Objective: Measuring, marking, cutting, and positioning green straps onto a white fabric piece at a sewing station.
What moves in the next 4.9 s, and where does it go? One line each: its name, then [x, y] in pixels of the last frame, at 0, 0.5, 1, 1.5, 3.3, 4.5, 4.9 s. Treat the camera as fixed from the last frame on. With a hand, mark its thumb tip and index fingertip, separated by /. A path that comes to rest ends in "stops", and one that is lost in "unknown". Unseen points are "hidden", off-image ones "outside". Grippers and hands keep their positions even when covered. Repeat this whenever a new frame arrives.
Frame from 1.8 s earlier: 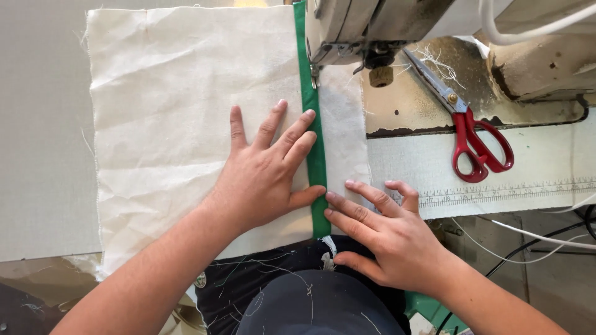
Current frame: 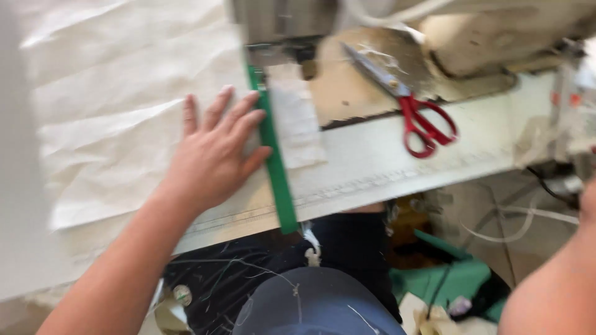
white fabric piece: [168, 93] [170, 77] [166, 79] [171, 82] stops
metal ruler: [566, 107] [464, 146] [358, 187] [240, 232] [265, 232] [263, 227] [267, 225]
orange tailor's chalk: [575, 100] [575, 100] [575, 100] hidden [475, 132] [266, 114] [264, 114]
left hand: [273, 153]/[263, 114] [277, 160]/[267, 112] [281, 184]/[264, 114] [271, 191]/[248, 171] [270, 186]/[253, 143] [275, 184]/[259, 149] [276, 185]/[260, 150]

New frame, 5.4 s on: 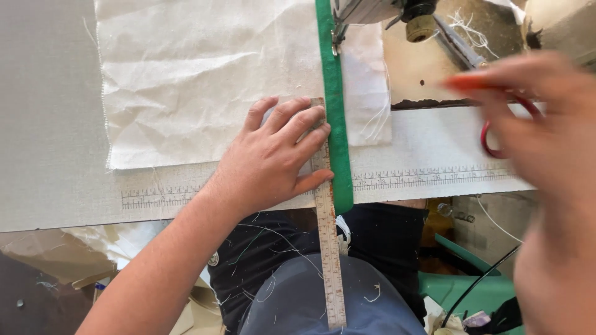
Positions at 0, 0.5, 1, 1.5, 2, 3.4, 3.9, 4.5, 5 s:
green strap: [338, 144] [338, 144] [338, 144] [337, 154] [363, 156] [264, 97] [317, 106] [308, 104] [313, 113]
metal ruler: [326, 212] [322, 219] [459, 123] [569, 132] [540, 95] stops
orange tailor's chalk: [466, 83] outside outside outside hidden hidden hidden hidden hidden
left hand: [333, 173]/[323, 130] [332, 181]/[324, 130] [305, 246]/[297, 244] [336, 227]/[343, 223] [349, 272]/[333, 277] unknown

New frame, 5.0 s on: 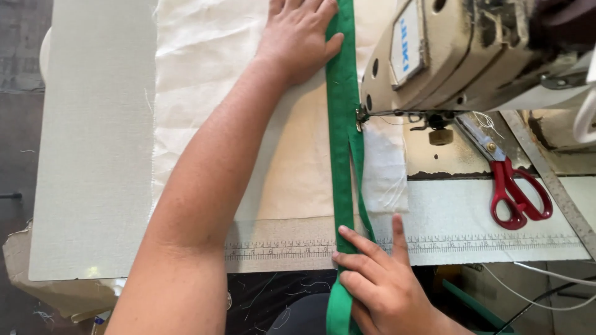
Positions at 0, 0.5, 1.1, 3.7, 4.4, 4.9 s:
green strap: [342, 181] [349, 192] [345, 195] [343, 204] [343, 214] [344, 216]
orange tailor's chalk: hidden hidden hidden outside [338, 173] [336, 176]
right hand: [354, 286]/[347, 289] [342, 291]/[345, 286] [368, 219]/[353, 194] outside [353, 164]/[344, 158] [350, 162]/[344, 161]

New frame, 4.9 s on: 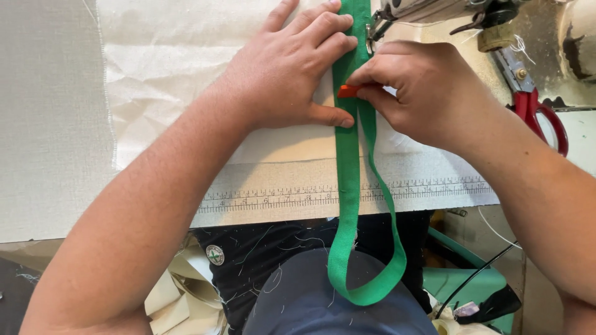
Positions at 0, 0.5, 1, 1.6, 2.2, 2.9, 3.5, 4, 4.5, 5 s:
white fabric piece: [250, 42] [250, 42] [250, 42] [250, 42] [270, 11] outside outside outside outside [247, 123]
green strap: [347, 154] [349, 157] [345, 150] [313, 156] [305, 165] [303, 149] [298, 124] [299, 117] [296, 118] [339, 183]
orange tailor's chalk: [348, 91] [338, 92] outside outside outside outside stops
red-handled scissors: [524, 91] [524, 91] [524, 91] [524, 91] [524, 91] [524, 91] [524, 91] [524, 91] [524, 91] [537, 103]
left hand: [354, 126]/[349, 45] [353, 123]/[353, 45] [370, 101]/[361, 34] [353, 102]/[350, 63] [361, 111]/[353, 78] [365, 108]/[354, 57] [369, 71]/[359, 3] [370, 62]/outside [360, 56]/outside [330, 138]/[275, 77]
right hand: [357, 87]/[350, 86] [342, 90]/[344, 90] outside outside [402, 157]/[385, 134] [366, 162]/[373, 117] [480, 226]/[457, 164] unknown

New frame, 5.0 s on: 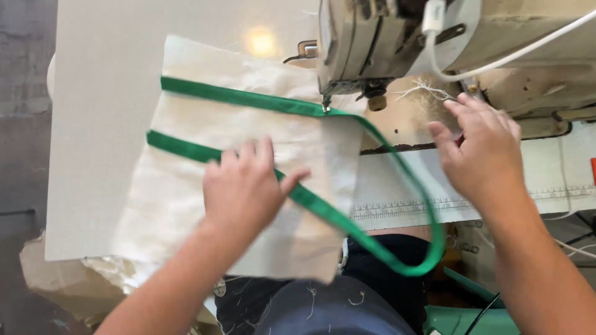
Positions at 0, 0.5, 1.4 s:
white fabric piece: [244, 163] [275, 164] [264, 154]
red-handled scissors: [461, 135] [469, 91] [481, 99]
left hand: [302, 169]/[261, 129] [293, 147]/[266, 103] [316, 147]/[321, 112]
right hand: [424, 132]/[441, 106] [406, 104]/[413, 97] [540, 120]/[557, 106]

